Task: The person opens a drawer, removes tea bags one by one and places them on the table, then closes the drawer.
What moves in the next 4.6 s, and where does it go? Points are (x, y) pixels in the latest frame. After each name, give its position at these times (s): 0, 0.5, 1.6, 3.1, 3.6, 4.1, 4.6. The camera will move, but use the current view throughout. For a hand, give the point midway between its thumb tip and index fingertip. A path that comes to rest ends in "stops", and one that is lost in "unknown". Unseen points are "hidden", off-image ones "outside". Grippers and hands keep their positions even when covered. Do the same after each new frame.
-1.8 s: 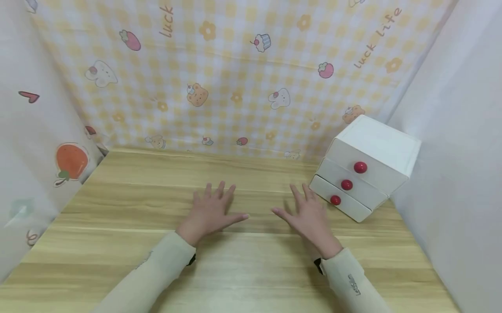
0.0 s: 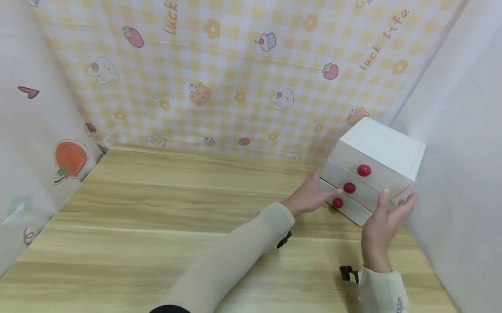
white three-drawer cabinet with red knobs: (368, 168) (368, 168) (373, 167) (363, 168) (355, 168) (343, 167) (327, 166)
white drawer with red knob: (365, 170) (365, 170) (367, 169) (359, 173) (352, 174) (340, 175) (325, 175)
white drawer with red knob: (351, 186) (351, 186) (355, 186) (348, 189) (340, 191) (330, 191) (315, 192)
left hand: (330, 177) (337, 168) (335, 157) (326, 167) (317, 170) (305, 173) (290, 175)
right hand: (404, 192) (408, 193) (399, 186) (387, 189) (377, 187) (365, 186) (348, 185)

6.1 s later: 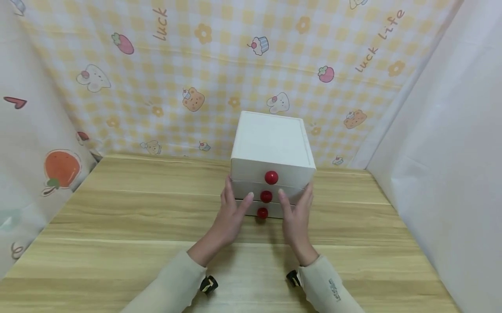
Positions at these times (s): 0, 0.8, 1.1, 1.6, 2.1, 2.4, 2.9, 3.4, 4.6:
white three-drawer cabinet with red knobs: (271, 164) (255, 159) (253, 157) stops
white drawer with red knob: (271, 176) (255, 168) stops
white drawer with red knob: (267, 194) (252, 187) stops
left hand: (236, 184) (220, 176) (219, 173) (219, 174) (219, 176) (217, 173) (214, 172) (217, 189) (262, 179)
right hand: (293, 182) (275, 175) (273, 172) (274, 173) (276, 173) (279, 173) (289, 167) (301, 144) (266, 130)

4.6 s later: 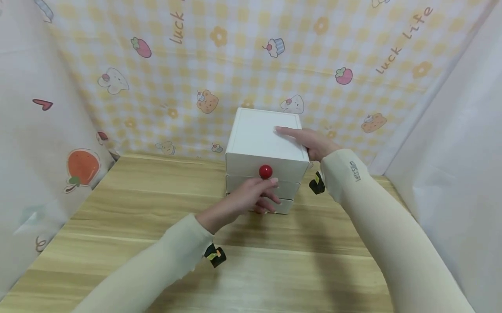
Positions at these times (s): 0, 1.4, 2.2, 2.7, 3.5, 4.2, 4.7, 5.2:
white drawer with red knob: (266, 170) (266, 170) (265, 178) (265, 186) (264, 199) stops
left hand: (275, 184) (268, 175) (267, 183) (267, 196) (267, 222) (265, 238) (259, 192) (259, 184)

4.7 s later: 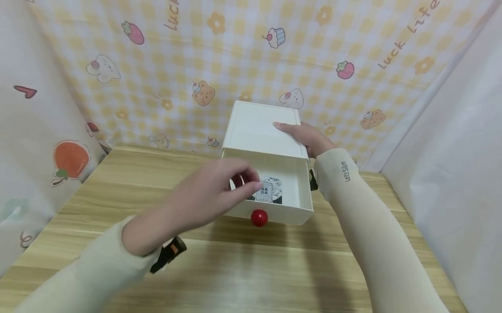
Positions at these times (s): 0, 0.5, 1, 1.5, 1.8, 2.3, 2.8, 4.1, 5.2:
white and dark green patterned tea bag: (266, 191) (266, 191) (266, 191) (268, 193) (268, 192) (265, 190) (265, 190) (239, 164) (165, 163)
left hand: (257, 189) (257, 181) (264, 186) (266, 193) (268, 188) (266, 183) (265, 183) (235, 149) (162, 147)

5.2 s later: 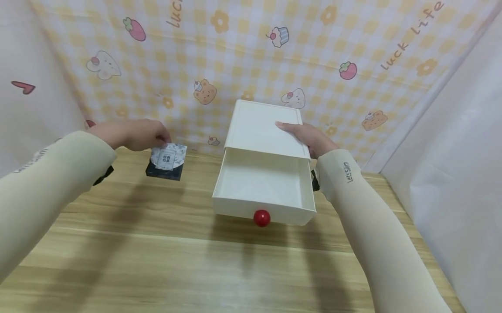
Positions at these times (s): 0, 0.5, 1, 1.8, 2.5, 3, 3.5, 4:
white and dark green patterned tea bag: (166, 162) (167, 177) (164, 185) stops
left hand: (163, 146) (163, 163) (159, 171) (154, 177) (171, 181) (201, 216) (240, 245) (268, 223)

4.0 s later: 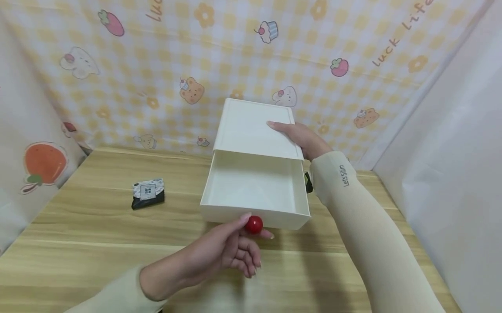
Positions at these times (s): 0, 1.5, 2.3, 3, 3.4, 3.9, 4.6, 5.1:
white drawer with red knob: (255, 201) (257, 179) (258, 169) stops
left hand: (260, 229) (260, 185) (261, 171) (260, 169) (247, 185) (253, 197) (254, 188) (255, 191)

